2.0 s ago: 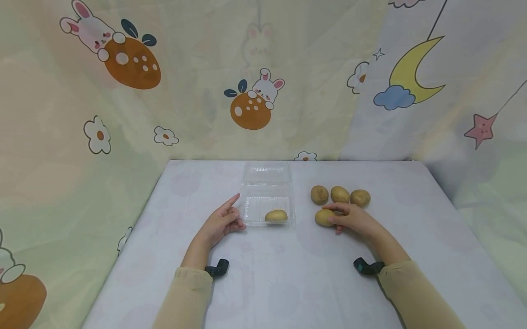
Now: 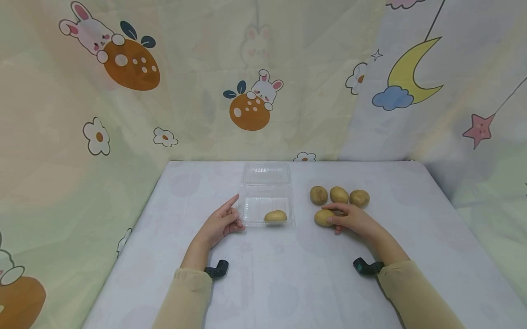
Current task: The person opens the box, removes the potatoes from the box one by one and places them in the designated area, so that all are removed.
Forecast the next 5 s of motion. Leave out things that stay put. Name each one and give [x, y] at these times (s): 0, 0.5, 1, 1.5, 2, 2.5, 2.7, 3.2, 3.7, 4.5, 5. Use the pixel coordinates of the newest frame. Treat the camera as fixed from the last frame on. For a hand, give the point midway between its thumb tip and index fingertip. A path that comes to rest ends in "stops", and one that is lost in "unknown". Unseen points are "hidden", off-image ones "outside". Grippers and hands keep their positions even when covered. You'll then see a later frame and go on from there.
yellow oval potato: [275, 217] [275, 217] [275, 217] [275, 217] [275, 217] [275, 217] [275, 217] [275, 217] [273, 214] [263, 213] [261, 213]
right hand: [327, 216] [327, 215] [328, 214] [327, 210] [315, 198] [301, 189] [292, 187] [268, 201] [262, 197] [258, 197] [256, 204]

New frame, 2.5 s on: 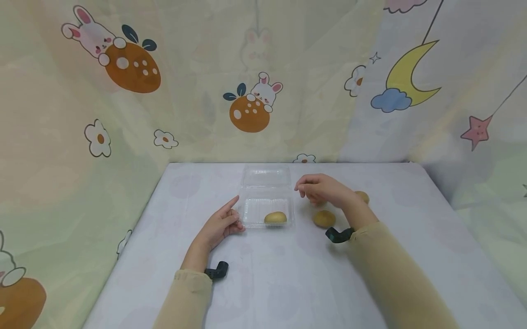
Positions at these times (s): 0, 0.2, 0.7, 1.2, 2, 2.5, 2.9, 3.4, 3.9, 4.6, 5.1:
yellow oval potato: [275, 218] [275, 218] [275, 218] [273, 215] [263, 214] [261, 214] [261, 215] [261, 215] [261, 215] stops
right hand: [300, 191] [292, 189] [268, 202] [262, 198] [258, 198] [255, 205] [253, 210] [252, 214] [254, 215] [255, 214] [255, 210]

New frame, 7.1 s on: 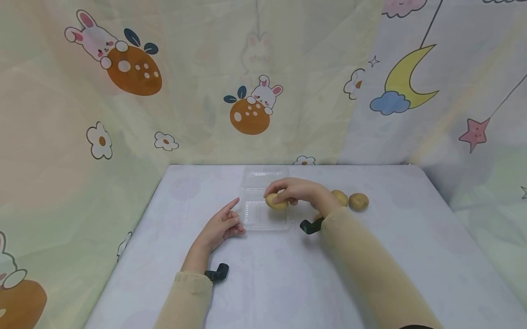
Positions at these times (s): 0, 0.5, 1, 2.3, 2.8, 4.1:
yellow oval potato: [277, 201] [302, 200] [331, 203] [346, 220] stops
right hand: [271, 200] [297, 199] [327, 199] [343, 216] [343, 215] [350, 208]

